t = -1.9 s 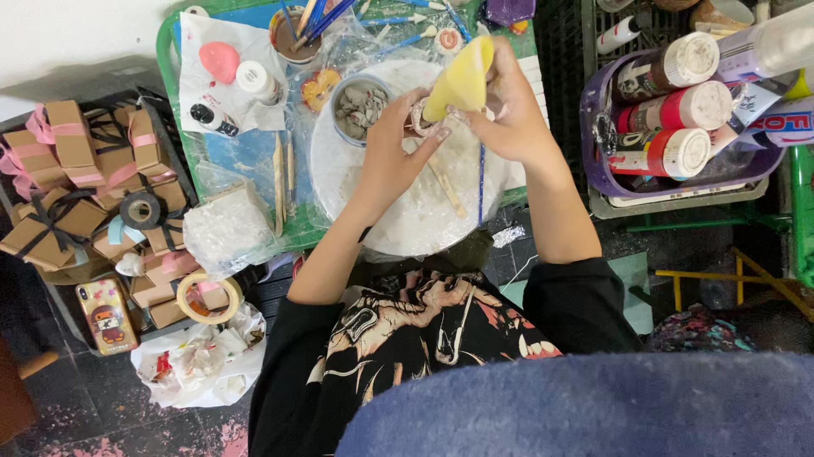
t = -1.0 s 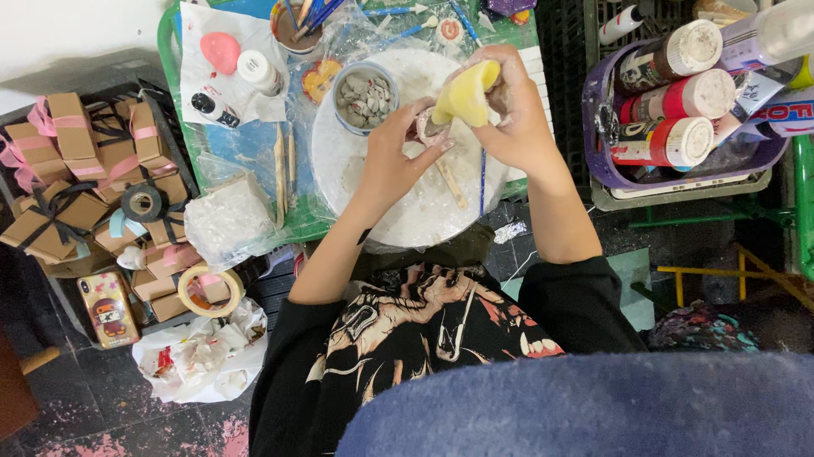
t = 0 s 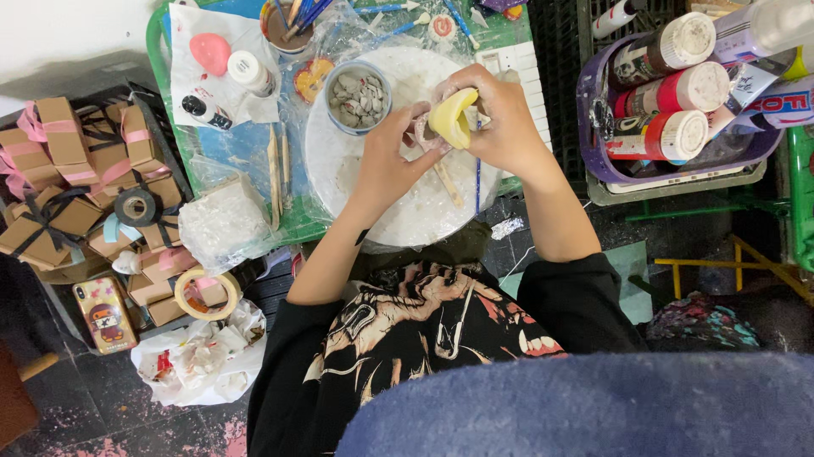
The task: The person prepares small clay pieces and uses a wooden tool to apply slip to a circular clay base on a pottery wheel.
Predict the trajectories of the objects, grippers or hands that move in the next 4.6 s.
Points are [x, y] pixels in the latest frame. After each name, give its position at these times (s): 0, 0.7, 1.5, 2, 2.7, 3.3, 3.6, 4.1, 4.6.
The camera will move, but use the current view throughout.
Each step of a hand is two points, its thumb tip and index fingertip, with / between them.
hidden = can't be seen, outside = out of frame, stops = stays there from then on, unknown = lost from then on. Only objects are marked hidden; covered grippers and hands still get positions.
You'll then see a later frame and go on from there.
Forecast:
yellow cone-shaped tool: [452, 118] [545, 63] [525, 131] stops
small hollow clay cup: [426, 132] [407, 150] [384, 164] [390, 175] [408, 181] [416, 179] [413, 178] [415, 179] [419, 194]
wooden modeling tool: [446, 179] [446, 179] [446, 179] [446, 179] [498, 149] [432, 181] [441, 164] [449, 176] [463, 173]
left hand: [447, 151]/[430, 106] [425, 168]/[415, 131] [403, 174]/[376, 132] [403, 185]/[371, 143] [426, 194]/[399, 150] [425, 192]/[398, 149] [425, 191]/[397, 149] [423, 191]/[407, 161] [416, 215]/[426, 176]
right hand: [436, 129]/[446, 92] [510, 93]/[560, 40] [518, 150]/[551, 109] [450, 184]/[464, 172] [504, 151]/[500, 147] [441, 185]/[438, 173] [452, 162]/[447, 156] [460, 177]/[457, 174] [490, 168]/[484, 167]

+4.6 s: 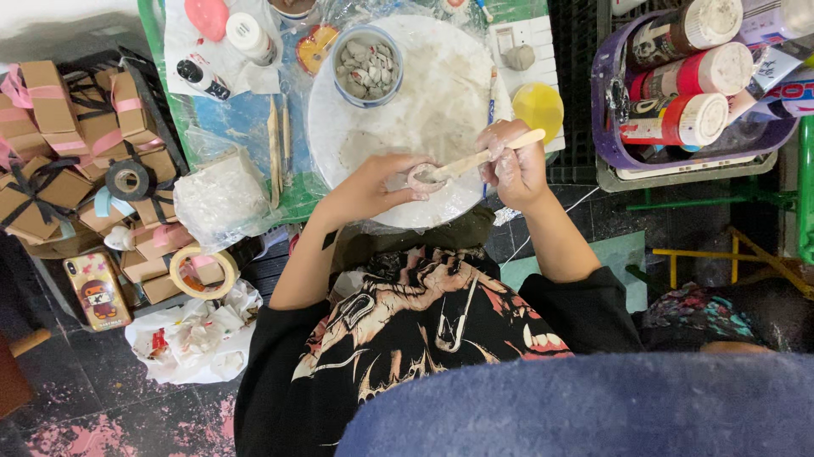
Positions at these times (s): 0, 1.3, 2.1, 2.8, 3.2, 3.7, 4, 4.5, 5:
small hollow clay cup: [426, 178] [422, 165] [418, 176] [411, 138] [410, 137] [405, 139] [406, 138] [406, 141] [399, 142]
wooden modeling tool: [483, 156] [450, 165] [444, 162] [448, 135] [454, 123] [438, 135] [438, 144] [457, 134] [451, 138]
left hand: [423, 200]/[435, 159] [445, 180]/[441, 156] [436, 191]/[440, 165] [438, 147]/[422, 129] [431, 142]/[412, 119] [429, 141]/[407, 101] [430, 135]/[401, 94] [428, 137]/[401, 96] [428, 142]/[396, 97]
right hand: [504, 153]/[496, 152] [447, 175]/[453, 159] [460, 160]/[454, 164] [454, 123]/[457, 136] [469, 107]/[464, 114] [438, 137]/[453, 130] [454, 123]/[467, 128] [514, 108]/[506, 115] [517, 107]/[508, 121]

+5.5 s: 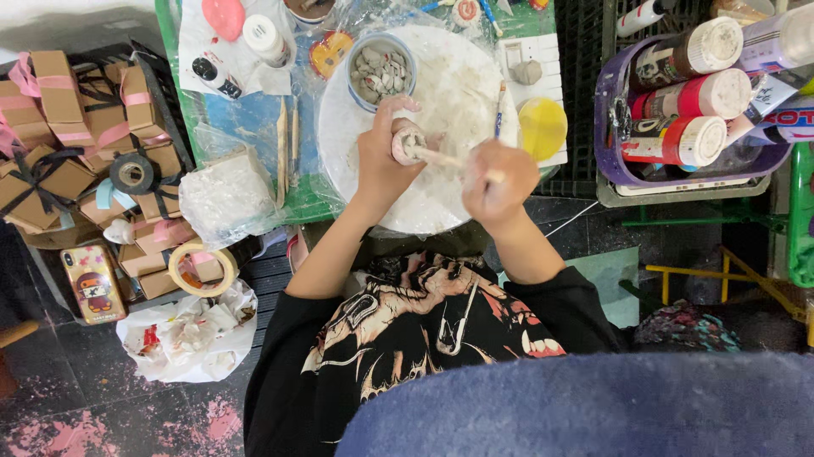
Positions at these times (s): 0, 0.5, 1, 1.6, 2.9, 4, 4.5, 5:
small hollow clay cup: [408, 145] [415, 154] [421, 159] [432, 145] [418, 143] [436, 149] [441, 149] [445, 143]
wooden modeling tool: [452, 161] [469, 158] [473, 160] [485, 136] [456, 148] [481, 173] [465, 170] [480, 171]
left hand: [436, 146]/[413, 104] [442, 155]/[422, 112] [446, 167]/[432, 121] [458, 188]/[450, 118] [429, 163]/[421, 107] [434, 168]/[435, 123] [441, 167]/[447, 124] [441, 158]/[449, 121]
right hand: [476, 154]/[477, 155] [495, 150]/[489, 152] [496, 146]/[495, 150] [502, 125]/[499, 122] [460, 150]/[467, 142] [501, 181]/[498, 176] [459, 181]/[471, 171] [490, 187]/[488, 175]

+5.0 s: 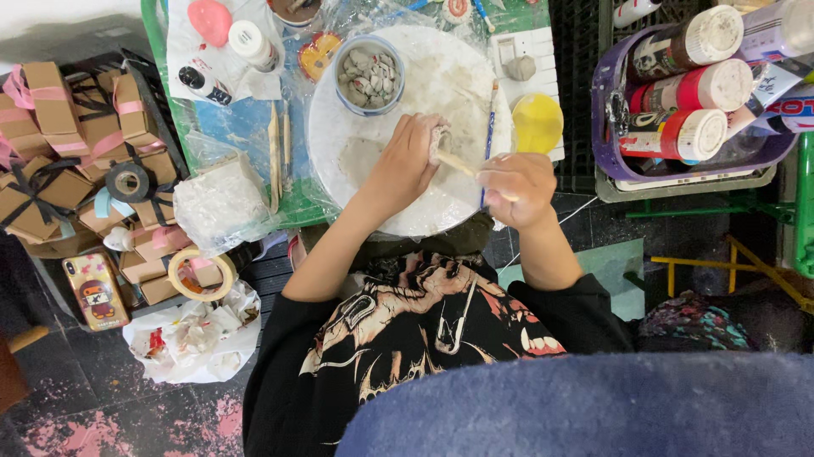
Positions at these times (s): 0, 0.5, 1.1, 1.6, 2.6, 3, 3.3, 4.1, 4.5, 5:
small hollow clay cup: [439, 143] [427, 148] [427, 140] [431, 146] [433, 148] [439, 163] [433, 157] [426, 153] [423, 147] [336, 75]
wooden modeling tool: [473, 173] [484, 157] [472, 146] [493, 138] [487, 124] [493, 130] [493, 127] [488, 131] [487, 147] [435, 23]
left hand: [435, 159]/[441, 121] [436, 162]/[437, 124] [431, 151]/[432, 109] [437, 165]/[437, 124] [443, 162]/[435, 126] [450, 182]/[451, 145] [443, 168]/[441, 131] [429, 169]/[430, 117] [429, 161]/[424, 113] [352, 93]/[318, 37]
right hand: [483, 188]/[481, 176] [509, 173]/[503, 157] [489, 133]/[479, 145] [540, 135]/[524, 124] [515, 79]/[506, 111] [543, 77]/[510, 108] [537, 81]/[508, 112] [539, 91]/[504, 124] [552, 136]/[527, 142] [465, 20]/[460, 14]

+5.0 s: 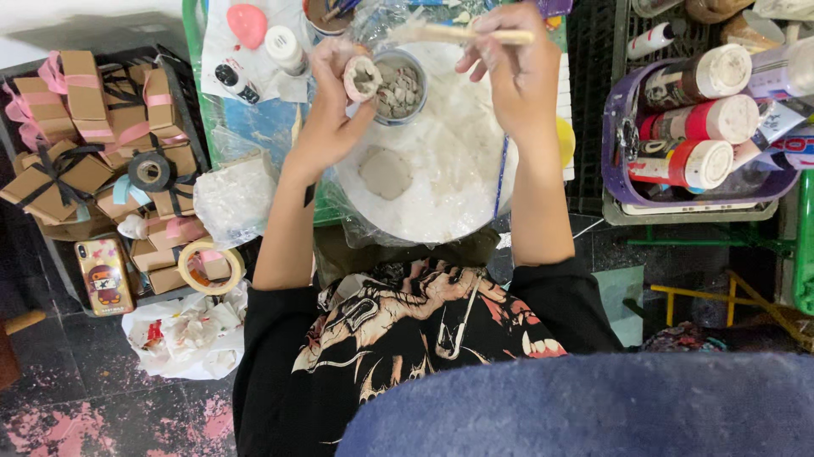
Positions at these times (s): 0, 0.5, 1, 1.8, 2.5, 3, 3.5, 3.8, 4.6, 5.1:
small hollow clay cup: [361, 79] [372, 64] [369, 60] [369, 97] [374, 87] [386, 101] [380, 113] [380, 117] [392, 126] [404, 119]
wooden modeling tool: [460, 36] [434, 52] [440, 70] [454, 96] [481, 104] [449, 109] [429, 142] [437, 141] [447, 148] [477, 105]
left hand: [375, 97]/[348, 41] [367, 85]/[370, 42] [368, 78]/[365, 37] [375, 110]/[360, 69] [383, 102]/[355, 47] [398, 115]/[362, 52] [399, 119]/[391, 87] [409, 129]/[398, 102] [415, 138]/[418, 116] [407, 114]/[409, 88]
right hand: [489, 34]/[484, 29] [455, 52]/[448, 50] [457, 71]/[452, 69] [476, 109]/[471, 100] [502, 113]/[503, 101] [468, 108]/[467, 103] [444, 146]/[449, 142] [445, 142]/[451, 138] [452, 151]/[457, 147] [506, 104]/[496, 100]

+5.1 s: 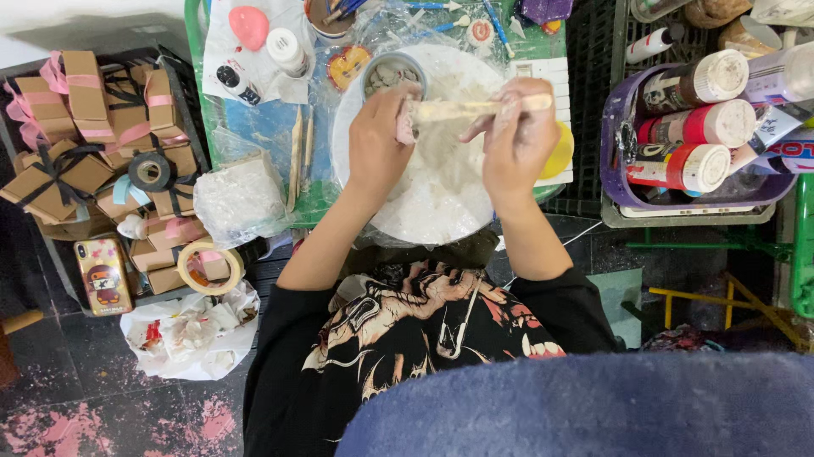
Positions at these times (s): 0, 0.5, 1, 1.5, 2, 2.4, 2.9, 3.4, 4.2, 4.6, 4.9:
small hollow clay cup: [407, 122] [398, 119] [409, 125] [400, 123] [405, 129] [406, 153] [402, 138] [413, 147] [405, 134] [404, 127] [395, 115]
wooden modeling tool: [480, 109] [454, 133] [452, 114] [488, 125] [459, 119] [449, 120] [459, 112] [468, 112] [434, 115] [440, 140] [458, 108]
left hand: [410, 117]/[413, 91] [409, 124]/[411, 73] [427, 133]/[429, 94] [426, 135]/[427, 95] [424, 128]/[421, 88] [427, 182]/[441, 156] [422, 153]/[427, 110] [435, 169]/[441, 124] [427, 144]/[409, 95] [421, 142]/[410, 96] [423, 128]/[404, 86]
right hand: [508, 108]/[499, 104] [472, 119]/[473, 132] [450, 114]/[457, 118] [515, 121]/[498, 116] [485, 111]/[469, 108] [477, 111]/[454, 125] [516, 84]/[466, 117] [501, 76]/[478, 112] [438, 110]/[434, 116] [443, 144]/[440, 143] [494, 98]/[473, 100]

